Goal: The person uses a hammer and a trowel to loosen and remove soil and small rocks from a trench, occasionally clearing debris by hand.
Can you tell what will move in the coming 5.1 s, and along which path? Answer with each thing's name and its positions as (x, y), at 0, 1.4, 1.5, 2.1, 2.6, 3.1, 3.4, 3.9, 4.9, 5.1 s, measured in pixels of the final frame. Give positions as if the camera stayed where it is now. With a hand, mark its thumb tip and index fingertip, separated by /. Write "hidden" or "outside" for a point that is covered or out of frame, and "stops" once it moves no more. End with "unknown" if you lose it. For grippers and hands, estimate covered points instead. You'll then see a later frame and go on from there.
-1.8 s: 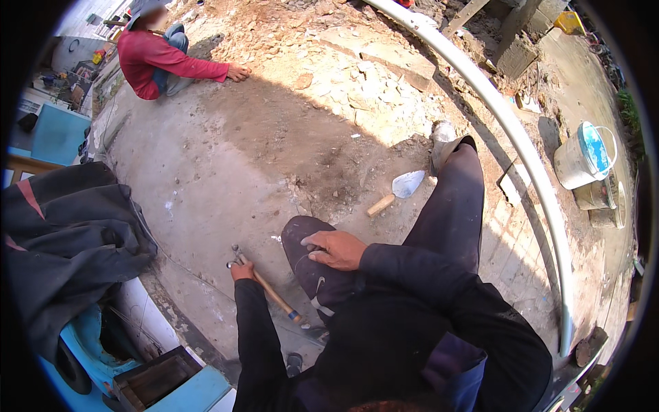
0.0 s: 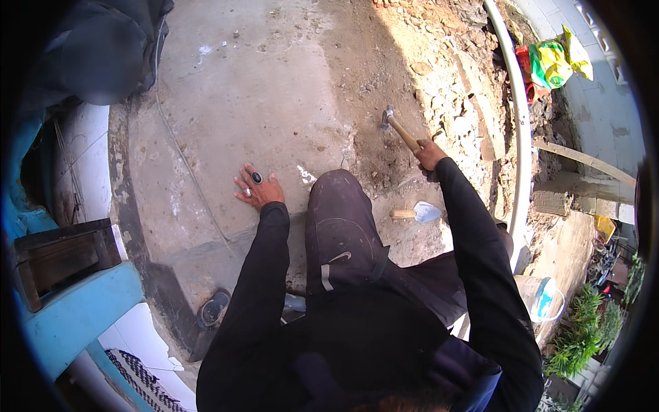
hammer with wooden handle: (405, 135) (427, 39) (404, 89) (400, 132) (404, 132) (407, 142) (417, 75) (392, 82) (382, 150) (411, 72)
right hand: (413, 147)/(415, 140) (427, 78)/(433, 61) (416, 111)/(420, 98) (414, 129)/(412, 119) (419, 135)/(414, 132) (424, 144)/(421, 138) (425, 116)/(431, 97) (398, 142)/(406, 115) (386, 168)/(390, 155) (408, 123)/(418, 104)

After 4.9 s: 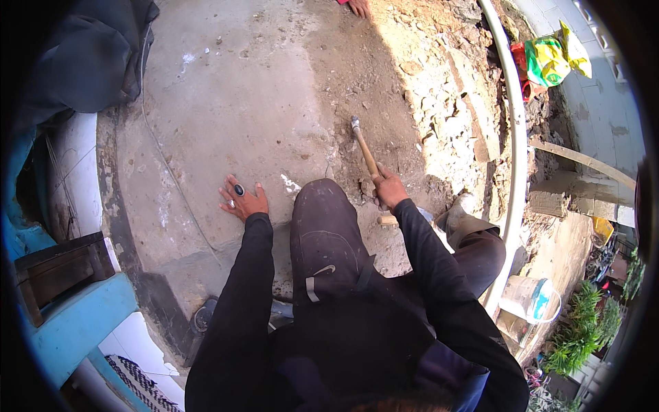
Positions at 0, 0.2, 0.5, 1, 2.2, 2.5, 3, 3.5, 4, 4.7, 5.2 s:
hammer with wooden handle: (368, 156) (395, 75) (367, 134) (372, 122) (408, 105) (387, 179) (393, 160) (385, 168) (388, 165) (262, 177) (262, 177)
pointed metal trowel with wooden handle: (394, 220) (394, 220) (394, 220) (394, 220) (394, 220) (394, 220) (394, 220) (394, 220) (394, 220) (408, 219) (369, 224)
right hand: (372, 174)/(376, 160) (392, 129)/(403, 109) (375, 152)/(379, 140) (379, 147)/(386, 148) (393, 142)/(390, 150) (391, 199)/(386, 209) (394, 174)/(388, 186) (387, 179)/(381, 192) (379, 185)/(374, 196) (392, 220)/(404, 224) (375, 229)/(380, 227)

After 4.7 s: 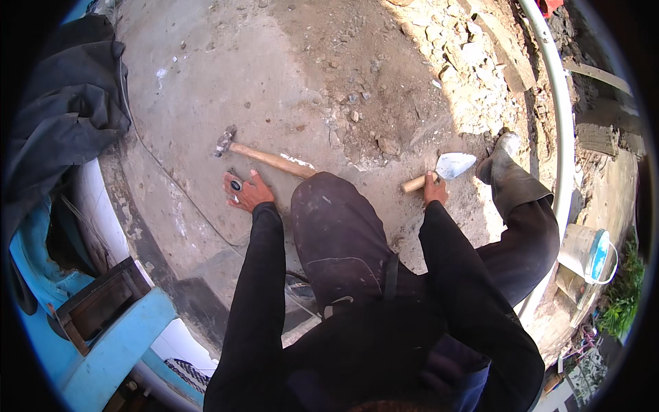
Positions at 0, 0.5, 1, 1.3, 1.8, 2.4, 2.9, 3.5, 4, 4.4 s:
pointed metal trowel with wooden handle: (441, 172) (392, 187) (354, 139) (388, 106) (421, 96) (414, 107) (444, 101) (325, 81) (440, 148) (472, 154)
right hand: (428, 175)/(443, 176) (407, 189)/(413, 186) (373, 143)/(381, 145) (398, 118)/(407, 126) (421, 111)/(428, 119) (423, 115)/(430, 127) (445, 108)/(452, 119) (344, 96)/(350, 104) (458, 165)/(453, 141) (497, 190)/(490, 157)

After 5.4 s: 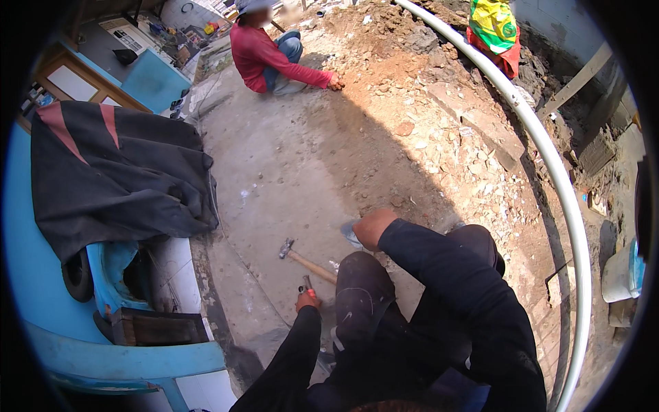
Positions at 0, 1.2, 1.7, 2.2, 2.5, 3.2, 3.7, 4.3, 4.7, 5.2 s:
pointed metal trowel with wooden handle: (355, 236) (354, 246) (353, 247) (352, 246) (357, 245) (349, 253) (350, 254) stops
left hand: (320, 298)/(310, 294) (325, 283)/(299, 274) (329, 280)/(303, 270) (328, 284)/(307, 275) (318, 285)/(295, 272) (329, 278)/(295, 266) stops
right hand: (373, 237)/(369, 234) (365, 249)/(365, 248) (363, 251)/(364, 250) (362, 252)/(362, 251) (363, 254)/(364, 253) (361, 259)/(362, 258) (364, 260)/(366, 261) stops

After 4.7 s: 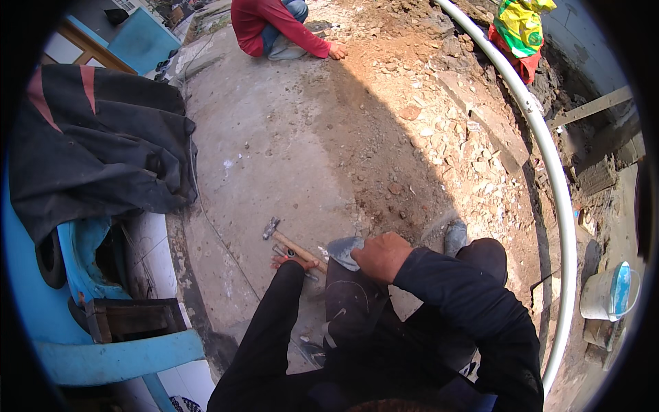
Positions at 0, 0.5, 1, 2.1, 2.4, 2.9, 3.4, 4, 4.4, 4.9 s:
pointed metal trowel with wooden handle: (350, 252) (351, 252) (352, 251) (395, 194) (370, 226) (376, 220) (379, 201) (403, 236) (428, 214) (432, 209)

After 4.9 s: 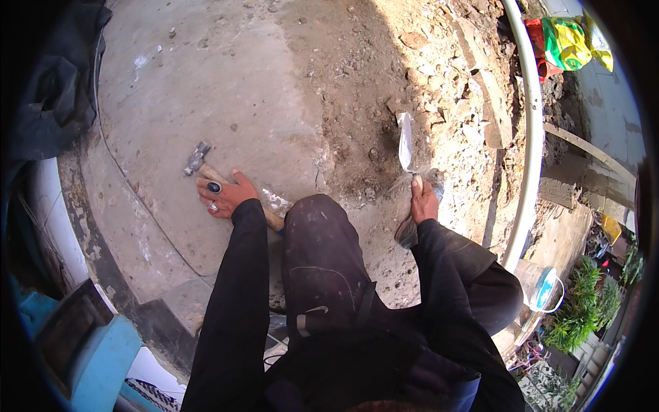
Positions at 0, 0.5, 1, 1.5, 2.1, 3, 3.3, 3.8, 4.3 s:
pointed metal trowel with wooden handle: (409, 159) (388, 158) (344, 123) (408, 86) (438, 103) (358, 159) (442, 147) (383, 99) (440, 121)
right hand: (410, 183)/(414, 184) (389, 179)/(381, 186) (360, 136)/(372, 137) (420, 100)/(426, 113) (448, 120)/(458, 121) (378, 177)/(384, 182) (456, 160)/(463, 166) (396, 115)/(405, 123) (445, 150)/(452, 159)

